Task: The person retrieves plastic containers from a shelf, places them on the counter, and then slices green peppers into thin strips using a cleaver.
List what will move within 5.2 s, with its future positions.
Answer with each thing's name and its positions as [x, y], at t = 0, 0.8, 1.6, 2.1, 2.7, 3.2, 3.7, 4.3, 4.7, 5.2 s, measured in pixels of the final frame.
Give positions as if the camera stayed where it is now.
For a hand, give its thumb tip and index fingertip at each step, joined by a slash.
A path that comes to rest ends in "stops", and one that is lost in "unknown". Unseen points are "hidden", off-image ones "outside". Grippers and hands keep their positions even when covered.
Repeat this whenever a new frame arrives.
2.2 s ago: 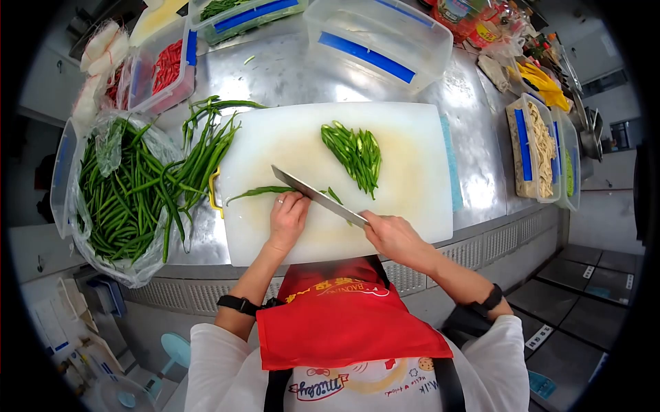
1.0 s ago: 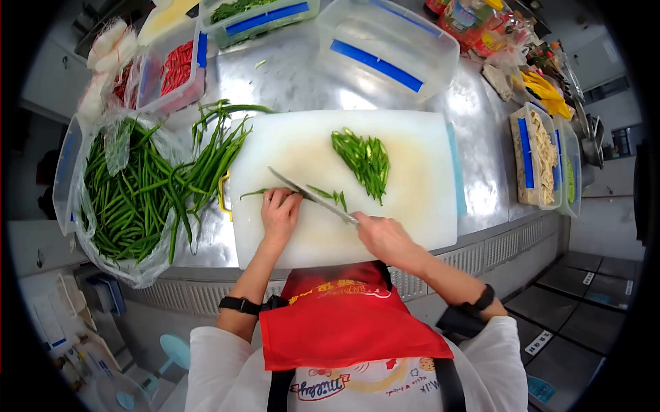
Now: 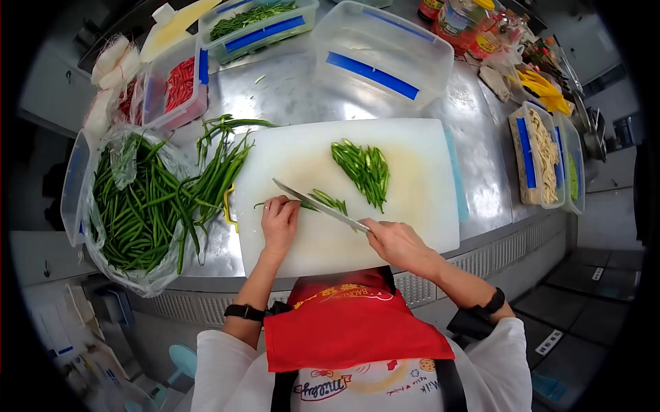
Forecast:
steel cleaver: [320, 205] [301, 201] [320, 196] [337, 188] [337, 190] [334, 219] [334, 218] [321, 212] [321, 209] [313, 207]
long green pepper: [285, 203] [273, 203] [250, 189] hidden hidden hidden hidden hidden hidden hidden
long green pepper: hidden hidden hidden [209, 163] [286, 206] [294, 208] [289, 207] stops
left hand: [295, 208]/[296, 205] [291, 208]/[291, 207] [257, 195]/[258, 189] [212, 173]/[205, 161] [298, 220]/[299, 215] [311, 222]/[317, 217] [313, 220]/[316, 216] [311, 219]/[313, 219] [297, 214]/[299, 210] [301, 215]/[302, 212]
right hand: [371, 236]/[365, 225] [348, 229]/[344, 220] [363, 227]/[361, 216] [377, 223]/[378, 217] [376, 225]/[374, 213] [382, 248]/[377, 238] [382, 247]/[378, 238] [366, 239]/[361, 229] [368, 238]/[363, 228] [361, 236]/[356, 226]

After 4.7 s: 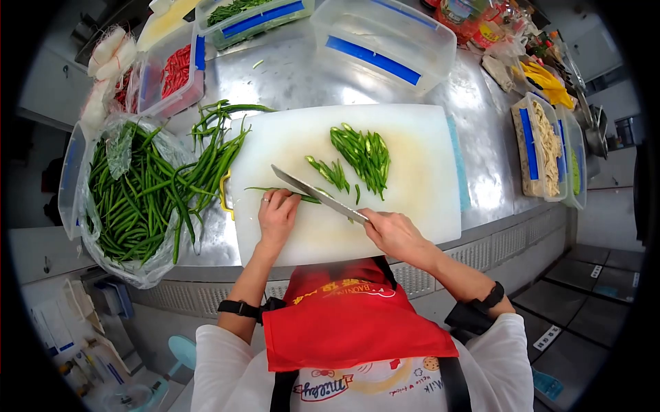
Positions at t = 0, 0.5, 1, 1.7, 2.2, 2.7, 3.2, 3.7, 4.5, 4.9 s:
steel cleaver: [319, 195] [311, 193] [304, 190] [306, 194] [325, 177] [334, 172] [334, 173] [337, 172] [327, 207] [324, 207]
long green pepper: [285, 194] [284, 192] [281, 192] [278, 192] [239, 176] hidden hidden hidden hidden hidden
long green pepper: hidden hidden hidden hidden hidden [194, 155] [301, 184] [298, 196] [290, 203] [282, 202]
left hand: [294, 201]/[297, 196] [298, 202]/[300, 198] [289, 199]/[290, 196] [283, 197]/[283, 196] [248, 181]/[247, 176] [201, 166]/[197, 153] [301, 201]/[304, 192] [313, 196]/[319, 193] [306, 209]/[307, 207] [305, 208]/[305, 206]
right hand: [368, 225]/[362, 215] [361, 223]/[356, 213] [354, 221]/[351, 212] [358, 224]/[354, 214] [366, 215]/[363, 205] [372, 210]/[375, 204] [372, 210]/[374, 204] [374, 211]/[372, 203] [379, 236]/[374, 225] [376, 234]/[370, 222]

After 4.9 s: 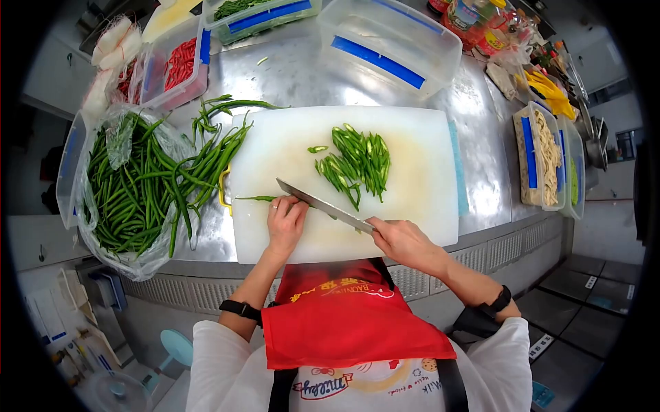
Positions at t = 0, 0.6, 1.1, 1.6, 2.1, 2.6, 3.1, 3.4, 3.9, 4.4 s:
steel cleaver: [323, 206] [303, 197] [307, 204] [300, 200] [289, 197] [297, 207] [323, 177] [326, 176] [327, 176] [318, 189]
long green pepper: [280, 200] [273, 199] [276, 197] [271, 197] [266, 198] [262, 201] hidden hidden hidden hidden
long green pepper: hidden hidden hidden hidden hidden hidden hidden [216, 157] [275, 195] [273, 203]
left hand: [304, 207]/[303, 205] [301, 209]/[302, 208] [287, 204]/[290, 200] [284, 205]/[285, 203] [283, 205]/[284, 204] [272, 205]/[271, 204] [213, 170]/[211, 166] [221, 168]/[213, 160] [281, 194]/[271, 196] [290, 207]/[293, 203]
right hand: [374, 235]/[369, 224] [353, 225]/[350, 215] [363, 230]/[357, 221] [353, 228]/[349, 219] [341, 224]/[339, 217] [350, 234]/[348, 224] [363, 215]/[362, 206] [366, 214]/[366, 205] [368, 213]/[368, 204] [363, 225]/[360, 213]

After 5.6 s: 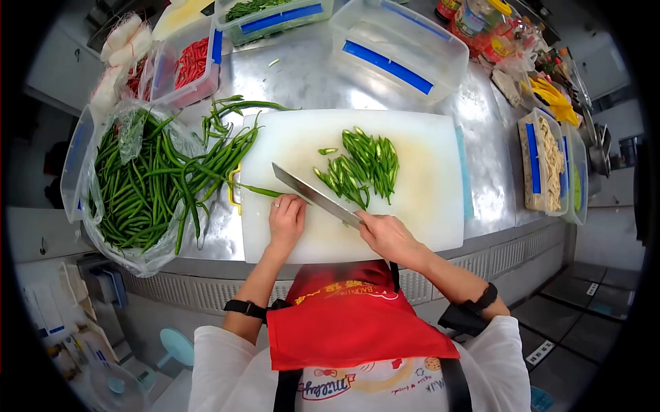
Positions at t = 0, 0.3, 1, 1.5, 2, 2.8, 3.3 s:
steel cleaver: [316, 196] [309, 195] [306, 192] [305, 191] [300, 194] stops
left hand: [302, 204]/[302, 202] [301, 206]/[301, 203] [295, 202]/[296, 198] [292, 203]/[292, 200] [274, 199]/[274, 195] stops
right hand: [362, 227]/[360, 218] [356, 227]/[353, 218] [355, 224]/[350, 215] [352, 221]/[350, 212] [348, 224]/[346, 218] stops

